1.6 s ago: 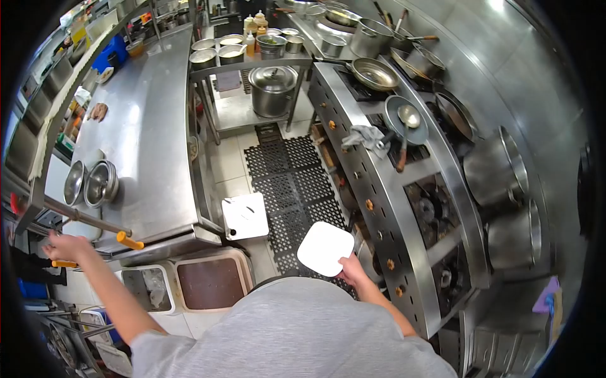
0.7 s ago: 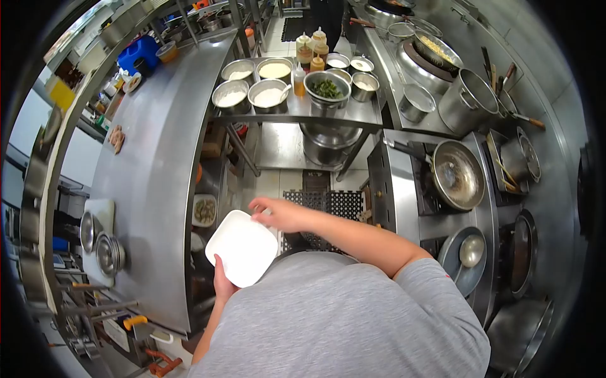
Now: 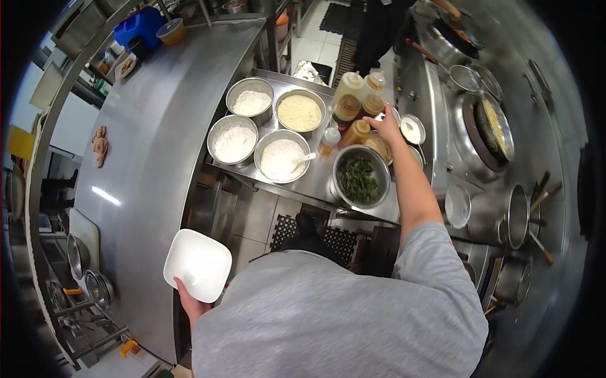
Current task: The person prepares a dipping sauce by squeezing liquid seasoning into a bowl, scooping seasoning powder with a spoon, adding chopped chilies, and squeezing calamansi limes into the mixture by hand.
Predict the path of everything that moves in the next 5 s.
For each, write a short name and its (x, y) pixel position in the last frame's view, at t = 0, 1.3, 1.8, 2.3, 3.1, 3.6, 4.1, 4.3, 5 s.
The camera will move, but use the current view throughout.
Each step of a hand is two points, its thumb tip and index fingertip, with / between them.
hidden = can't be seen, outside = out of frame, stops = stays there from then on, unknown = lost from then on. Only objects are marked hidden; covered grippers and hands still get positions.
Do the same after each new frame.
white square bowl: (197, 266) (221, 215) (199, 235) (192, 244) (192, 246) (193, 241) (195, 237) stops
squeeze bottle of dark sauce: (370, 109) (291, 138) (249, 141) (228, 161) (233, 165) (231, 168) (226, 164) (222, 164) (227, 164)
left hand: (173, 277)/(186, 265) (176, 222)/(205, 203) (158, 245)/(186, 220) (153, 256)/(179, 231) (154, 259)/(179, 235) (155, 256)/(181, 231) (157, 252)/(182, 228) stops
right hand: (364, 117)/(379, 103) (274, 191)/(233, 161) (236, 196)/(201, 174) (224, 212)/(182, 201) (230, 218)/(196, 200) (230, 220)/(194, 201) (227, 215)/(192, 192) (225, 211)/(185, 193) (230, 210)/(195, 187)

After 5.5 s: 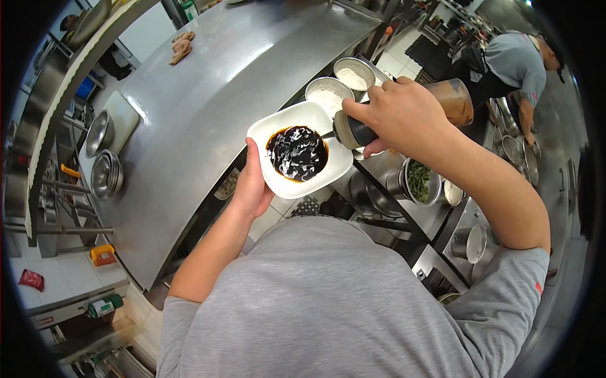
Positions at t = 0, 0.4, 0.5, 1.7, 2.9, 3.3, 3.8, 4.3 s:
white square bowl: (299, 149) (314, 150) (319, 147) (357, 125) (166, 343) (181, 284) (287, 162) (379, 121)
squeeze bottle of dark sauce: (401, 115) (423, 122) (438, 115) (454, 123) (446, 141) (446, 141) (443, 133) (448, 109)
left hand: (248, 138)/(282, 135) (264, 134)/(298, 133) unknown
right hand: (373, 145)/(366, 108) (393, 147)/(391, 110) (408, 139)/(407, 102) (447, 128)/(452, 118) (277, 169)/(265, 139) (460, 145)/(472, 134) (437, 135)/(448, 125) (453, 114)/(461, 85)

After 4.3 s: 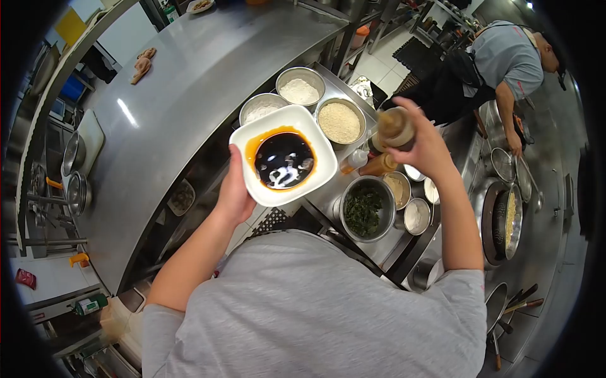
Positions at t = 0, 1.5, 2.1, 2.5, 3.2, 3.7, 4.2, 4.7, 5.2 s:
white square bowl: (283, 156) (310, 125) (255, 122) (144, 206) (105, 329) (106, 323) (130, 266) (250, 186) (298, 182)
squeeze bottle of dark sauce: (394, 130) (400, 126) (424, 145) (411, 151) (403, 155) stops
metal spoon: (435, 188) (435, 188) (435, 188) (435, 188) (435, 188) (435, 188) (435, 188) (436, 193) (443, 215)
left hand: (233, 144)/(267, 139) (259, 107)/(293, 108) (191, 118)/(236, 106) (105, 225)/(128, 201) (96, 346)/(97, 330) (97, 338)/(100, 324) (104, 276)/(121, 259) (212, 182)/(240, 169) unknown
right hand: (394, 140)/(408, 98) (391, 145)/(378, 103) (423, 144)/(439, 130) (406, 158)/(423, 138) (191, 294)/(181, 275) (242, 312)/(243, 308) (393, 273)/(395, 271) (433, 209)/(437, 205) (447, 235)/(448, 229)

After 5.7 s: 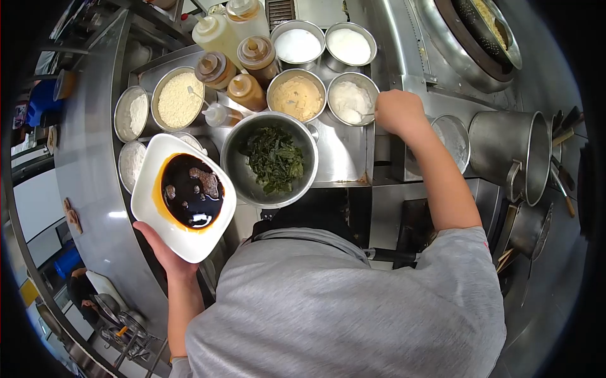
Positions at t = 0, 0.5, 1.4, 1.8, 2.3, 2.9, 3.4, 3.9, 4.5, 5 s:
white square bowl: (184, 197) (205, 180) (254, 150) (254, 161) (235, 177) (184, 338) outside outside outside outside
metal spoon: (365, 115) (372, 110) (289, 136) (282, 143) (379, 105) (240, 202) hidden hidden hidden hidden
left hand: (134, 221)/(157, 184) (149, 202)/(177, 171) (183, 155)/(228, 132) (183, 162)/(230, 137) (167, 193)/(210, 161) (169, 350)/(171, 329) outside outside outside outside
right hand: (387, 110)/(386, 111) (403, 116)/(396, 113) (388, 132)/(359, 115) (391, 137)/(358, 116) (420, 114)/(411, 106) (265, 213)/(249, 180) (179, 332)/(167, 329) (150, 376)/(142, 369) (135, 363)/(138, 360) (138, 366)/(145, 366)

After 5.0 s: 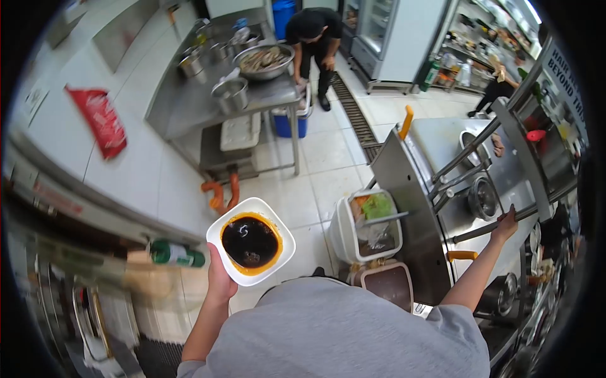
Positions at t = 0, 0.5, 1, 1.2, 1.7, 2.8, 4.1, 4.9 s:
white square bowl: (251, 241) (300, 97) (358, 59) (381, 52) (425, 50) (471, 59) (521, 98) (547, 136)
left hand: (208, 242)/(233, 228) (277, 82)/(295, 90) (343, 48)/(354, 56) (368, 40)/(377, 48) (416, 39)/(423, 47) (466, 51)/(469, 58) (522, 93)/(522, 99) (551, 137)/(549, 140)
right hand: (515, 204)/(507, 214) (516, 222)/(512, 225) (514, 256)/(510, 257) (509, 266)/(508, 269) (470, 168)/(469, 175) (475, 113)/(474, 116) (516, 110)/(516, 112) (540, 112)/(542, 114)

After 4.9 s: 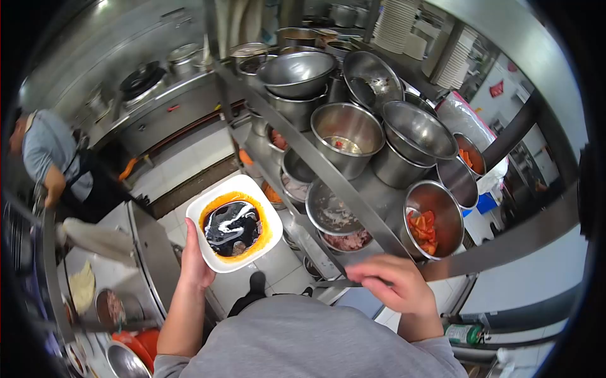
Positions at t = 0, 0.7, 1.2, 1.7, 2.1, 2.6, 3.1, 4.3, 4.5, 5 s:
white square bowl: (234, 223) (237, 154) (255, 173) (254, 187) (257, 186) (266, 191) (268, 194) (262, 184) (264, 186) (271, 191)
steel container of chopped chilies: (347, 138) (347, 138) (347, 138) (347, 138) (339, 127) (322, 123) (316, 125) (348, 132) (342, 124) (322, 114)
left hand: (185, 218)/(215, 211) (211, 120)/(237, 135) (228, 143)/(247, 157) (225, 152)/(256, 168) (228, 142)/(262, 163) (242, 142)/(275, 165) (243, 144)/(278, 168) (240, 138)/(270, 162) (243, 139)/(273, 163) (250, 142)/(282, 167)
right hand: (365, 283)/(353, 270) (348, 165)/(357, 141) (353, 169)/(367, 157) (381, 224)/(383, 234) (365, 132)/(371, 142) (361, 133)/(369, 108) (357, 134)/(365, 106) (380, 143)/(389, 116) (379, 121)/(378, 93) (372, 122)/(350, 80)

